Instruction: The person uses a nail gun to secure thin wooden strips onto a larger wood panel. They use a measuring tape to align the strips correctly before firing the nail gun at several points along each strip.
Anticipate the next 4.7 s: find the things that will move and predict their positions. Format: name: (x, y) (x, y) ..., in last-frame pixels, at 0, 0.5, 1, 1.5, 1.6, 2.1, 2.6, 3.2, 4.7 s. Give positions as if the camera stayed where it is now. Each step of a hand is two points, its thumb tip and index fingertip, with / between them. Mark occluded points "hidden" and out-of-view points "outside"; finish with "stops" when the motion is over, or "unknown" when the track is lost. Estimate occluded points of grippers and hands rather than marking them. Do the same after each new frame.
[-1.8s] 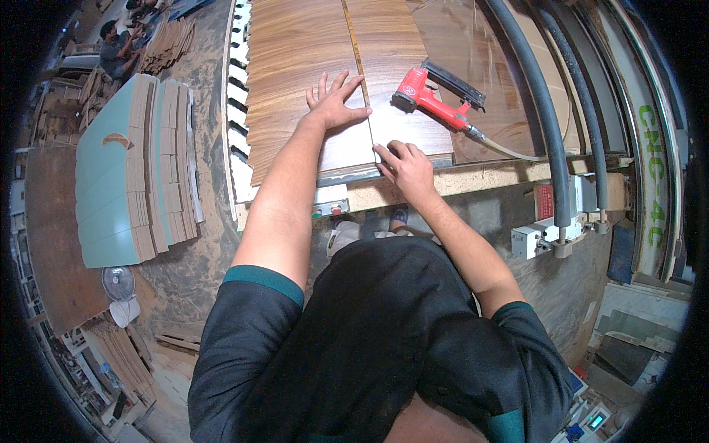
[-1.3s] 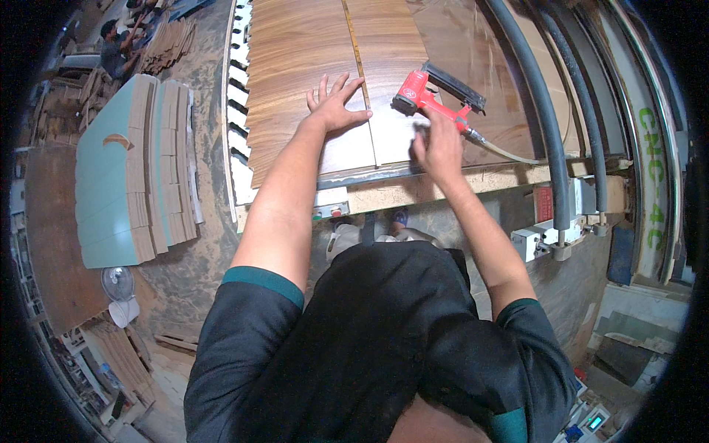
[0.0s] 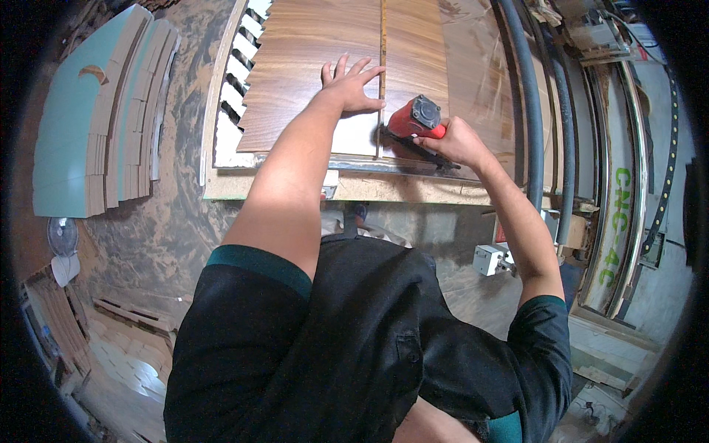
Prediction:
red pneumatic nail gun: (419, 128) (416, 127) (415, 125) (411, 123) (411, 122) (410, 121) (417, 100) (414, 96) (412, 56)
right hand: (418, 143)/(433, 140) (417, 143)/(431, 139) (417, 142)/(428, 137) (418, 141)/(428, 133) (419, 138)/(428, 132) (419, 139)/(431, 128) (421, 119)/(432, 112) (420, 115)/(432, 106) (414, 69)/(427, 65)

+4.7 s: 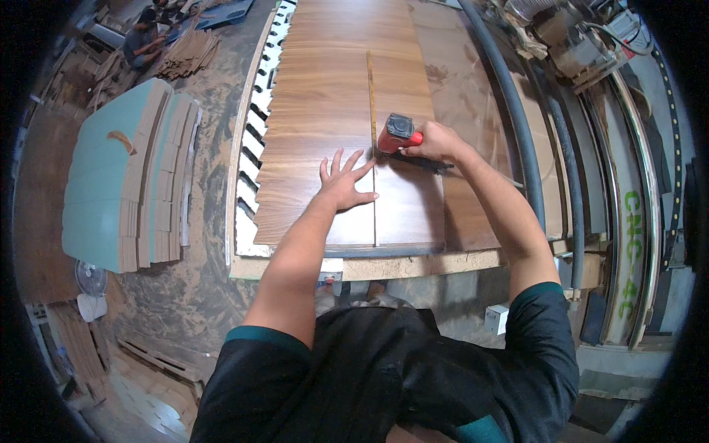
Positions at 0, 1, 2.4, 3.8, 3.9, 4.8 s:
red pneumatic nail gun: (402, 140) (398, 142) (398, 123) (395, 107) (396, 107) (394, 91)
right hand: (405, 153)/(418, 144) (405, 155)/(416, 146) (403, 139)/(414, 129) (399, 122)/(405, 107) (399, 122)/(409, 110) (397, 105)/(410, 96)

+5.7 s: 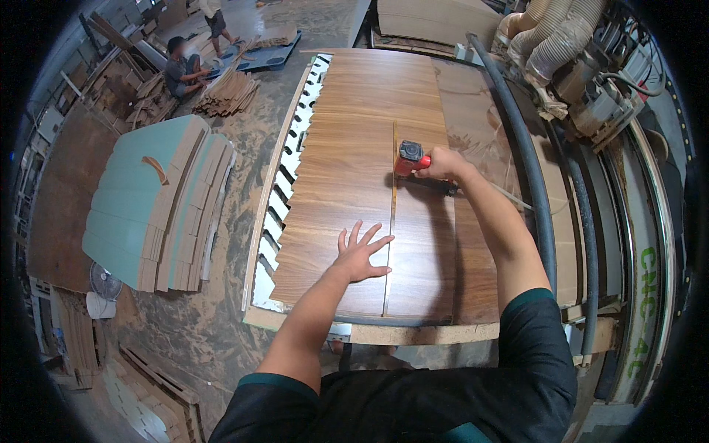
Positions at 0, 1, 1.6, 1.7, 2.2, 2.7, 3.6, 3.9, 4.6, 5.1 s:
red pneumatic nail gun: (413, 163) (414, 148) (413, 148) (413, 148) (414, 138) (415, 135) (417, 122) (414, 120) (414, 120) (421, 109)
right hand: (420, 177)/(429, 166) (417, 163)/(432, 156) (419, 161)/(432, 152) (419, 161)/(432, 152) (420, 150)/(432, 144) (418, 147)/(431, 140) (419, 134)/(434, 129) (417, 132)/(434, 127) (417, 132)/(432, 126) (423, 120)/(436, 114)

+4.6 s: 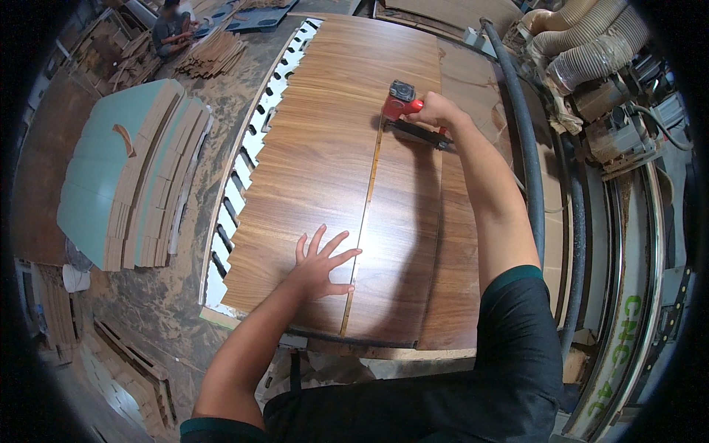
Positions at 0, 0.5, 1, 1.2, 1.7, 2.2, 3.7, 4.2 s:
red pneumatic nail gun: (404, 106) (414, 95) (405, 94) (406, 93) (411, 95) (415, 181) (146, 295) (128, 195)
thin wooden measuring strip: (366, 208) (368, 205) (369, 204) (369, 203) (371, 202) (365, 211) (97, 209) (124, 150)
left hand: (352, 293)/(359, 253) (352, 293)/(359, 252) (353, 295)/(358, 254) (352, 295)/(357, 254) (351, 294)/(358, 253) (350, 290)/(356, 250) (110, 292)/(106, 288) (110, 214)/(109, 212)
right hand: (406, 122)/(425, 116) (415, 108)/(432, 103) (408, 106)/(424, 103) (409, 106)/(424, 101) (410, 106)/(422, 100) (431, 194)/(428, 169) (161, 298)/(138, 294) (136, 205)/(123, 191)

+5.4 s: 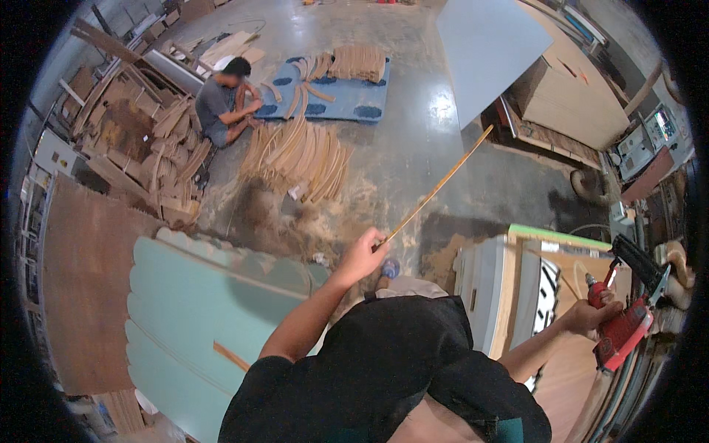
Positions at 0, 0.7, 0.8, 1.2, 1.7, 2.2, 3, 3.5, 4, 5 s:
red pneumatic nail gun: (623, 308) (617, 177) (615, 182) (605, 214) (578, 224) (554, 175) (539, 189) (568, 223) (584, 235) (574, 237)
thin wooden measuring strip: (436, 188) (496, 104) (526, 104) (600, 141) (617, 218) (595, 250) (565, 290) (567, 297) (545, 303) (542, 312)
left hand: (388, 243)/(381, 238) (447, 123)/(445, 120) (472, 107)/(471, 104) (548, 118)/(549, 115) (587, 174)/(588, 174) (591, 220)/(588, 223) (562, 256)/(559, 262) (572, 270)/(571, 277) (552, 348)/(548, 373) (546, 359)/(539, 385)
right hand: (615, 300)/(612, 299) (625, 187)/(613, 180) (624, 192)/(610, 182) (605, 218)/(598, 211) (577, 211)/(572, 220) (554, 173)/(551, 174) (542, 183)/(536, 184) (572, 218)/(565, 220) (589, 229)/(581, 232) (579, 232)/(575, 227)

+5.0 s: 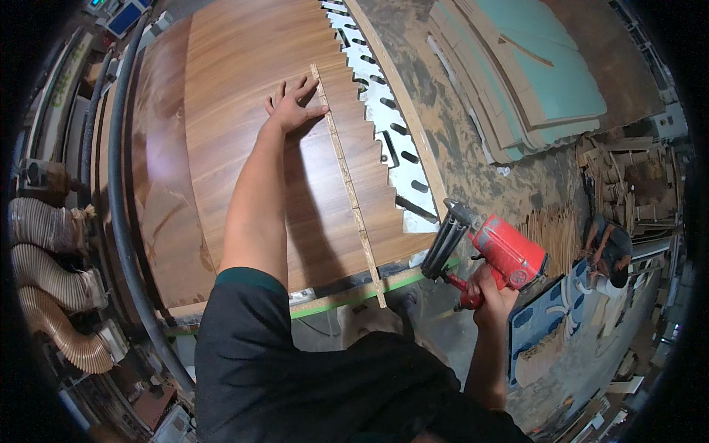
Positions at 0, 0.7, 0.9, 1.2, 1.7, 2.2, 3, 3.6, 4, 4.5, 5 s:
red pneumatic nail gun: (487, 255) (493, 264) (488, 265) (483, 262) (481, 266) (440, 156) (348, 68) (349, 63) (346, 64) (349, 66) (357, 70)
thin wooden measuring strip: (348, 183) (358, 188) (357, 190) (355, 186) (357, 182) stops
right hand: (483, 266)/(483, 273) (485, 271)/(488, 267) (481, 274)/(484, 267) (478, 275)/(479, 272) (477, 276)/(478, 272) (433, 157)/(444, 169) (332, 71)/(352, 75) (338, 68)/(364, 65) (336, 70)/(362, 66) (332, 71)/(357, 65) (341, 70)/(362, 77)

